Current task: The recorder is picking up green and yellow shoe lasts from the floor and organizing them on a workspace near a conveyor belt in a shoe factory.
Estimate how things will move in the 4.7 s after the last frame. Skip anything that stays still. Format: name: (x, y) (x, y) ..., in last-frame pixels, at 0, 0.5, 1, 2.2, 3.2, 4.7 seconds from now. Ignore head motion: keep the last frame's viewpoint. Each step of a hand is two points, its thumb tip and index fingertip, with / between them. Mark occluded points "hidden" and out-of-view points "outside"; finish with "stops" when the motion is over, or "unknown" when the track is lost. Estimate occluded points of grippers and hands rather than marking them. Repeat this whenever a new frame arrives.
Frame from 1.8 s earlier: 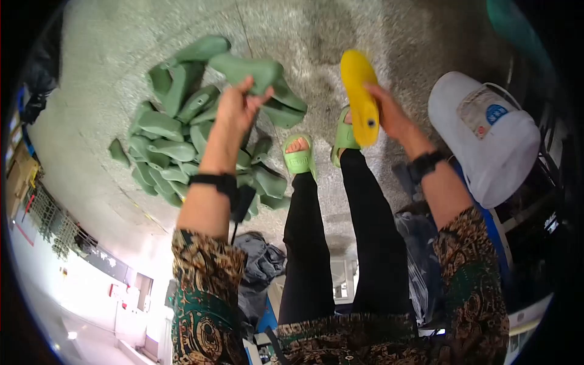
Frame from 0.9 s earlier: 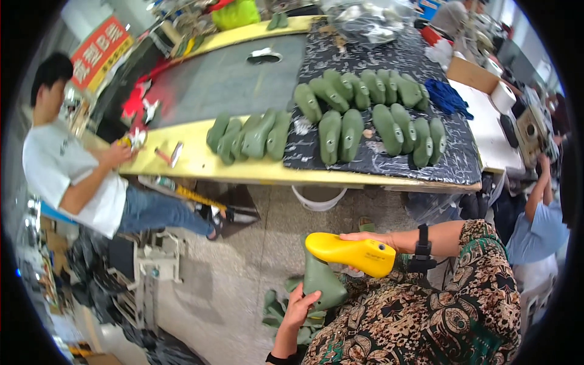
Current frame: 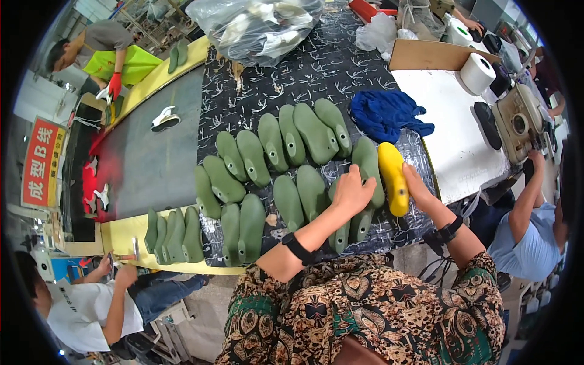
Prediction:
yellow shoe last: (393, 178) (387, 163) (340, 129) stops
green shoe last: (368, 170) (319, 113) stops
green shoe last: hidden hidden hidden hidden (306, 331) (215, 231)
green shoe last: hidden hidden hidden (282, 301) (280, 298) (232, 201)
left hand: (371, 179)/(357, 173) (374, 202)/(370, 190) (281, 295)/(276, 292) (305, 311)/(307, 312) (312, 327)/(316, 327) (220, 247)/(224, 237)
right hand: (404, 165)/(395, 165) (382, 163)/(388, 140) (328, 111)/(339, 103) (279, 301)/(277, 296) (283, 297)/(287, 291) (230, 177)/(232, 201)

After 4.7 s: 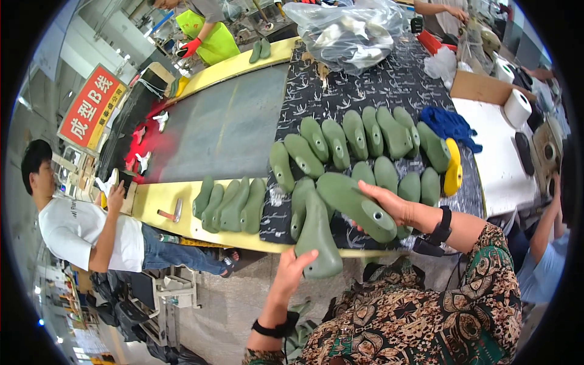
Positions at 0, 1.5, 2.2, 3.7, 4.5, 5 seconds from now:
green shoe last: (317, 235) (270, 60) stops
green shoe last: (356, 206) (279, 52) stops
green shoe last: hidden hidden hidden (283, 301) (283, 301) (291, 287)
green shoe last: (254, 205) (254, 205) (255, 201) (208, 137) stops
green shoe last: (235, 205) (235, 205) (238, 197) (197, 140) stops
left hand: (315, 255)/(318, 244) (255, 224)/(246, 218) (242, 213)/(224, 211) (372, 343)/(373, 342) (364, 321)/(365, 326) (358, 306)/(360, 314)
right hand: (360, 181)/(344, 207) (368, 171)/(367, 165) (255, 233)/(253, 201) (291, 287)/(289, 283) (307, 276)/(302, 271) (296, 281)/(281, 276)

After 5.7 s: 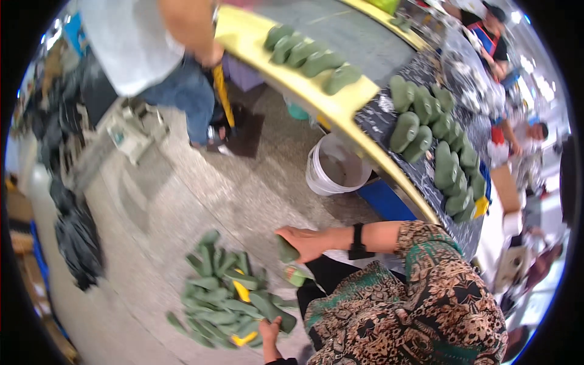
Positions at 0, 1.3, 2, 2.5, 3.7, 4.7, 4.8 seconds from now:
green shoe last: (272, 311) (400, 151) (411, 142) (447, 147) (439, 121) stops
green shoe last: (290, 253) (475, 143) (475, 133) (484, 132) (499, 128) (489, 139) (489, 139)
green shoe last: (404, 131) (404, 131) (404, 131) (404, 131) (404, 131) (375, 82) (377, 82)
green shoe last: (418, 144) (418, 144) (418, 144) (418, 144) (418, 144) (393, 106) (397, 107)
left hand: (280, 318)/(270, 321) (386, 161)/(379, 157) (399, 152)/(389, 150) (436, 161)/(420, 158) (426, 138)/(425, 114) (384, 126)/(364, 114) (386, 128)/(367, 117)
right hand: (295, 262)/(275, 232) (409, 194)/(410, 166) (413, 174)/(431, 143) (431, 174)/(442, 144) (436, 140)/(443, 123) (441, 150)/(444, 131) (440, 151)/(442, 131)

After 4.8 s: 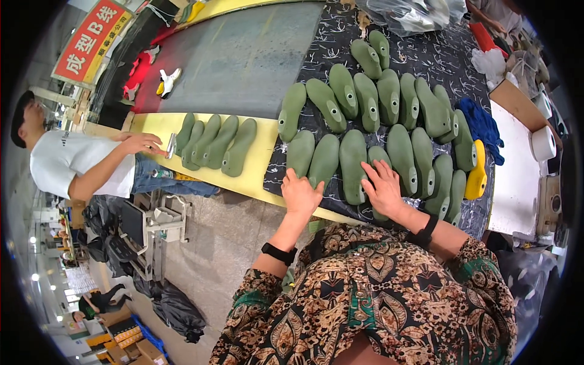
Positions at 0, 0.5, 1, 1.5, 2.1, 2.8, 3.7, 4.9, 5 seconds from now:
green shoe last: hidden hidden hidden hidden hidden (299, 313) (317, 294) (261, 276) (258, 274)
green shoe last: hidden hidden hidden hidden hidden (260, 322) (289, 282) (247, 236) (253, 231)
green shoe last: (291, 111) (291, 111) (304, 95) (229, 112) stops
green shoe last: (326, 105) (326, 105) (328, 96) (240, 114) stops
left hand: (319, 184)/(303, 182) (307, 156)/(284, 142) (310, 110)/(298, 107) (299, 127)/(289, 115) (316, 323)/(318, 322) (326, 323)/(327, 320) (318, 297)/(324, 290) (261, 275)/(264, 272) (256, 272)/(261, 270)
right hand: (365, 183)/(365, 163) (353, 155)/(357, 127) (323, 117)/(328, 91) (333, 129)/(335, 101) (315, 258)/(298, 248) (267, 285)/(270, 281) (299, 281)/(297, 271) (254, 237)/(256, 239) (255, 232)/(256, 234)

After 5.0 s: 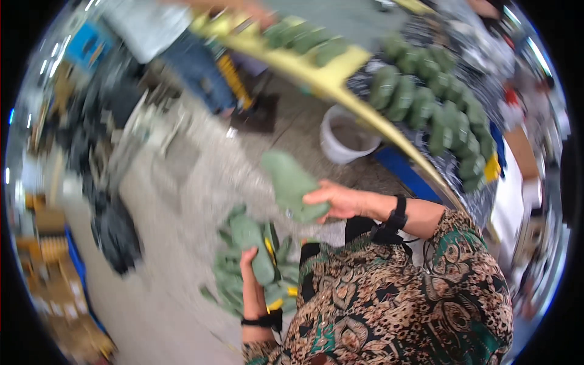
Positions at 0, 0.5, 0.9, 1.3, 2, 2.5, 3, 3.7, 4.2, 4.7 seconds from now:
green shoe last: (253, 248) (319, 139) (412, 83) (471, 105) (487, 145) (468, 149) (466, 149) (467, 152) (477, 147) (477, 147)
green shoe last: (294, 186) (428, 92) (466, 82) (500, 145) (490, 152) stops
left hand: (253, 248)/(259, 242) (315, 127)/(329, 133) (422, 71)/(417, 78) (482, 101)/(468, 108) (500, 150)/(484, 149) (469, 158)/(475, 141) (465, 156)/(472, 144) (462, 160)/(467, 153) (465, 132)/(468, 123) (407, 98)/(420, 77)
right hand: (307, 196)/(295, 195) (429, 105)/(408, 121) (468, 96)/(446, 95) (500, 165)/(489, 154) (472, 161)/(481, 160) (478, 162)/(475, 163) (473, 157)/(480, 157) (473, 151)/(478, 154) (472, 157)/(481, 156) (474, 157)/(481, 154)

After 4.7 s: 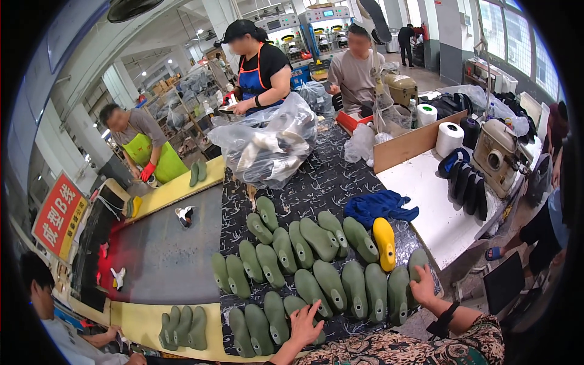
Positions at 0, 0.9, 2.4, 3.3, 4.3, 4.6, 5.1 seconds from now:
green shoe last: (241, 332) (241, 332) (241, 332) (240, 328) (194, 323) stops
green shoe last: (258, 329) (258, 329) (258, 329) (261, 324) (212, 325) (211, 331) (211, 331)
left hand: (323, 322)/(319, 301) (318, 323)/(312, 303) (315, 325)/(310, 305) (261, 338)/(248, 336) (200, 332)/(194, 328) (175, 337)/(165, 338) (175, 327)/(165, 330)
right hand: (412, 282)/(417, 267) (408, 284)/(411, 271) (410, 287)/(411, 273) (425, 269)/(424, 255) (258, 310)/(258, 293) (248, 319)/(257, 307) (251, 313)/(260, 297)

